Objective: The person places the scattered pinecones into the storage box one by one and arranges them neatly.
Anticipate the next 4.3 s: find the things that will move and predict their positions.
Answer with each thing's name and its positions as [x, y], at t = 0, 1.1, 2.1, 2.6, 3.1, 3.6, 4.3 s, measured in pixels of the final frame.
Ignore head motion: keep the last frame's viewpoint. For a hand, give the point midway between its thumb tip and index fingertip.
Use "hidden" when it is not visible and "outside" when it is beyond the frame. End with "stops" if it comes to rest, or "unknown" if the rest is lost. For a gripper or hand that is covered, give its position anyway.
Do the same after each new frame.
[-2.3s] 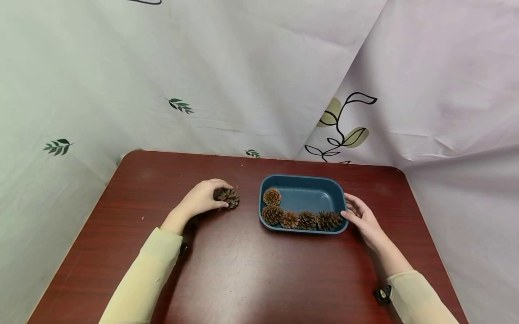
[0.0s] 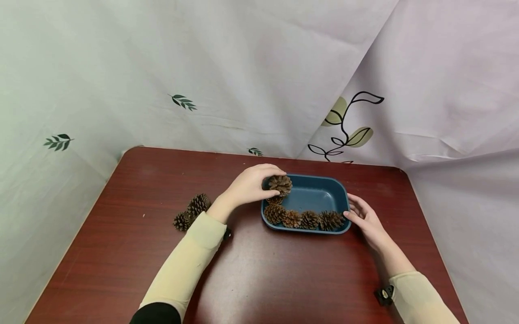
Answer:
brown pinecone: [280, 185] [294, 194] [292, 200] stops
left hand: [280, 184] [297, 196] [295, 201] [295, 201] [291, 197] [278, 195] [251, 197]

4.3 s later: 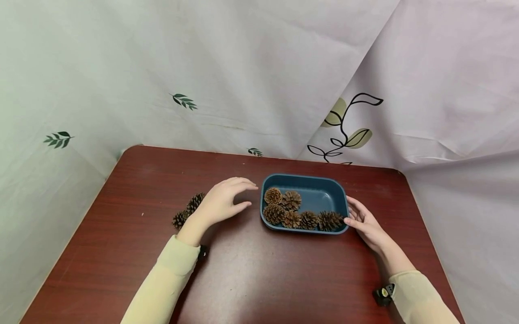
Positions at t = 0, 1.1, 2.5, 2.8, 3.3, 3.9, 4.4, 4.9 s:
left hand: [250, 197] [209, 213] [170, 222] [170, 221] [173, 222] [173, 220] [172, 218] [178, 220]

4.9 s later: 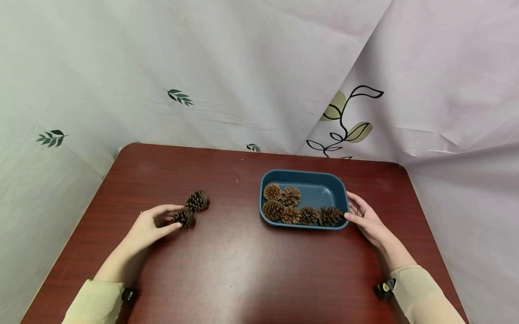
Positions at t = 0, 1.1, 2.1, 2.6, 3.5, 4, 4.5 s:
brown pinecone: [185, 218] [215, 211] [247, 201] [271, 195] [297, 188] [307, 190] [311, 192]
left hand: [176, 218] [209, 212] [243, 200] [268, 195] [297, 187] [308, 192] [312, 194]

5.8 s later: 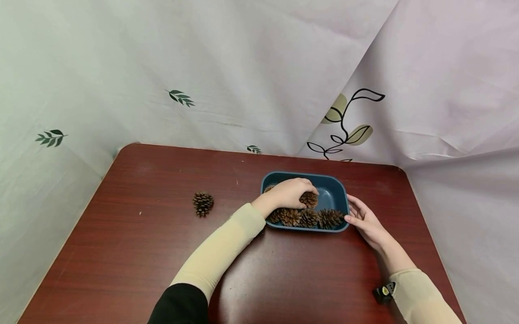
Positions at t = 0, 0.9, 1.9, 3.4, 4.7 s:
left hand: [312, 202] [311, 203] [296, 194] [246, 199] [200, 210]

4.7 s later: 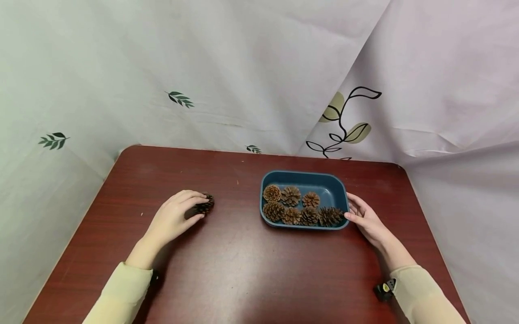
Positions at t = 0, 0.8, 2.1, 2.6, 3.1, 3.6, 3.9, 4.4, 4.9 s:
brown pinecone: [205, 205] [205, 205] [206, 204] [205, 202] [214, 197] [225, 194] [238, 192] [261, 189] [283, 186]
left hand: [200, 210] [199, 209] [203, 205] [203, 202] [212, 198] [222, 194] [235, 193] [259, 189] [284, 187]

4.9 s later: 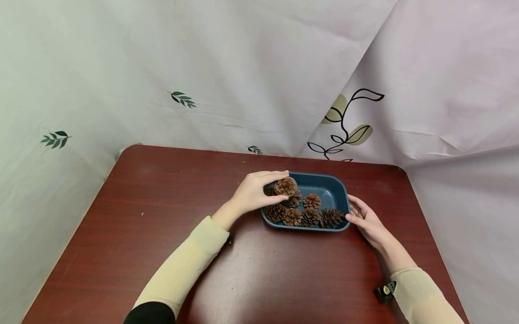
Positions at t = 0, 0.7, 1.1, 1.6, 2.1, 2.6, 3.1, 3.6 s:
brown pinecone: [285, 187] [313, 188] [324, 189] [330, 192] [332, 192] [332, 196] [329, 200] [329, 201]
left hand: [285, 188] [315, 190] [327, 191] [334, 193] [335, 192] [336, 198] [333, 201] [333, 201]

